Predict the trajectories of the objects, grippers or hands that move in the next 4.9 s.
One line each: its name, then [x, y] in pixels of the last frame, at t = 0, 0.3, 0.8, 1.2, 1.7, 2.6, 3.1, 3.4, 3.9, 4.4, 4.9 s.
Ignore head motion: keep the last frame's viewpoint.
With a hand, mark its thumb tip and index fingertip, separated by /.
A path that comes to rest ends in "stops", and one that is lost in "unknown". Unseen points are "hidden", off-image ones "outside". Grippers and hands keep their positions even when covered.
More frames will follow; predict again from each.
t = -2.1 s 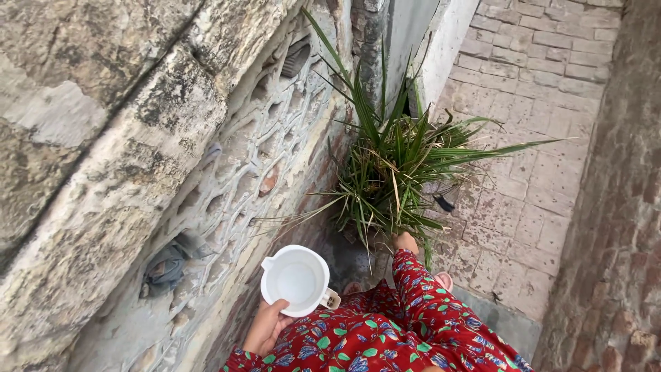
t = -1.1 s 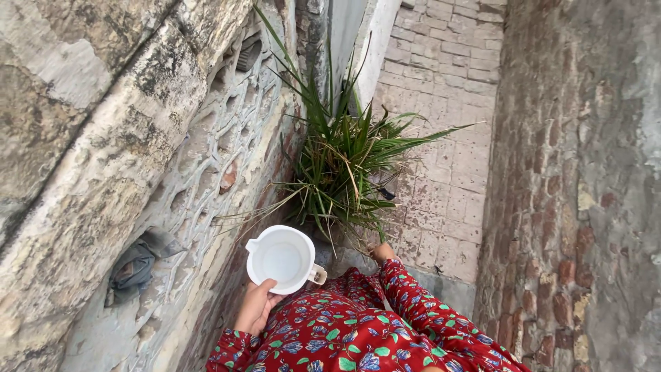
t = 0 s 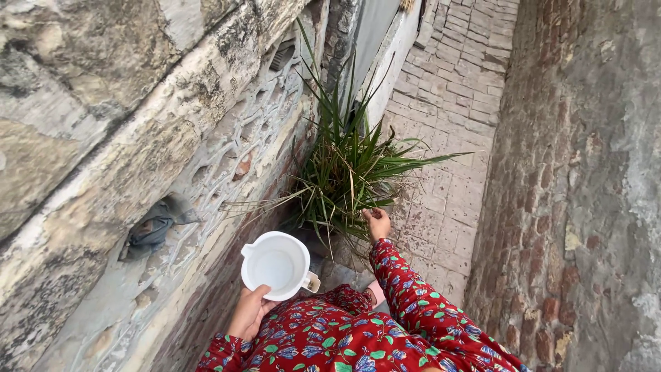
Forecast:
white plastic jug: [276, 266] [273, 266] [275, 268] [275, 267] [287, 261] [293, 251] [296, 251] [290, 253] [283, 260] [283, 257] [289, 257]
left hand: [268, 287]/[264, 275] [266, 288]/[260, 276] [267, 290]/[261, 278] [268, 290]/[264, 279] [278, 281]/[274, 271] [285, 270]/[286, 264] [287, 270]/[287, 262] [282, 273]/[279, 264] [275, 280]/[271, 270] [276, 278]/[271, 266] [280, 277]/[277, 266]
right hand: [364, 210]/[372, 208] [365, 206]/[368, 205] [362, 206]/[370, 207] [370, 208]/[373, 210] [383, 217]/[384, 222] [443, 230]/[439, 229] [444, 231]/[426, 223] [408, 230]/[403, 238] [371, 214]/[375, 218] [382, 221]/[382, 222] [388, 228]/[388, 227]

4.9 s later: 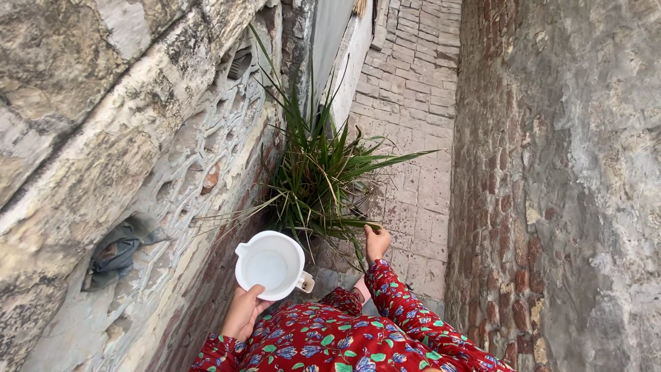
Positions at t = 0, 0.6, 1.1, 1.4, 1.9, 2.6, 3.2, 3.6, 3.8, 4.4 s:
white plastic jug: [270, 266] [272, 261] [271, 262] [265, 265] [270, 264] [270, 262] [276, 258] [290, 257] stops
left hand: [262, 287]/[259, 276] [264, 282]/[260, 271] [263, 283]/[260, 272] [259, 286]/[255, 276] [262, 286]/[259, 274] [262, 283]/[254, 268] [268, 279]/[265, 268] [278, 276]/[272, 261] [282, 275]/[273, 255] [277, 275]/[265, 256]
right hand: [366, 225]/[367, 224] [379, 230]/[379, 226] [359, 230]/[364, 222] [353, 220]/[357, 222] [364, 221]/[365, 225] [378, 221]/[378, 223] [384, 221]/[382, 215] [332, 232]/[326, 229] [288, 262]/[287, 259] [282, 274]/[279, 270]

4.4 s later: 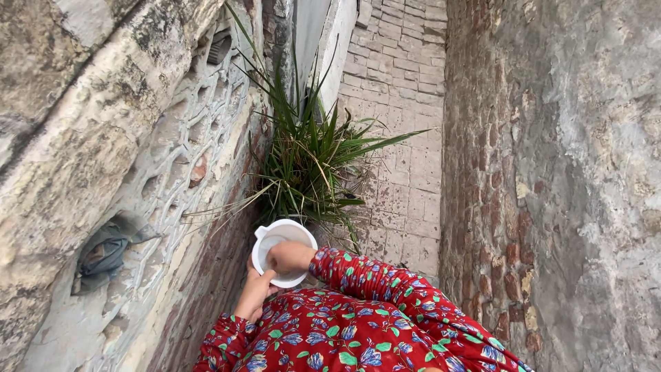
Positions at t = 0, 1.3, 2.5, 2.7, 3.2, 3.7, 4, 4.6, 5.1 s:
white plastic jug: [283, 253] [291, 242] [274, 248] [269, 256] [262, 260] [273, 252] [276, 250] [284, 251] [346, 261]
left hand: [273, 272]/[259, 253] [281, 260]/[269, 245] [269, 267]/[254, 256] [264, 275]/[248, 263] [257, 282]/[246, 270] [265, 273]/[258, 259] [269, 270]/[260, 257] [272, 269]/[261, 253] [322, 269]/[317, 243]
right hand: [278, 269]/[275, 265] [308, 201]/[303, 196] [350, 214]/[353, 212] [343, 223]/[353, 223] [353, 234]/[356, 235] [379, 224]/[374, 227] [397, 214]/[374, 216] [389, 197]/[350, 198] [356, 177]/[311, 179]

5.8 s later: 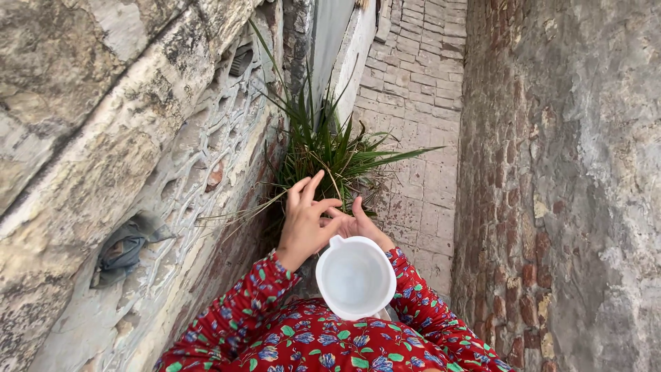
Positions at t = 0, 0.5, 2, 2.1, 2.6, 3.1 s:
left hand: [339, 218]/[336, 203] [310, 216]/[309, 212] [244, 262]/[251, 248] [236, 306]/[243, 290] unknown
right hand: [361, 196]/[312, 206] [354, 197]/[305, 208] [336, 212]/[301, 211] stops

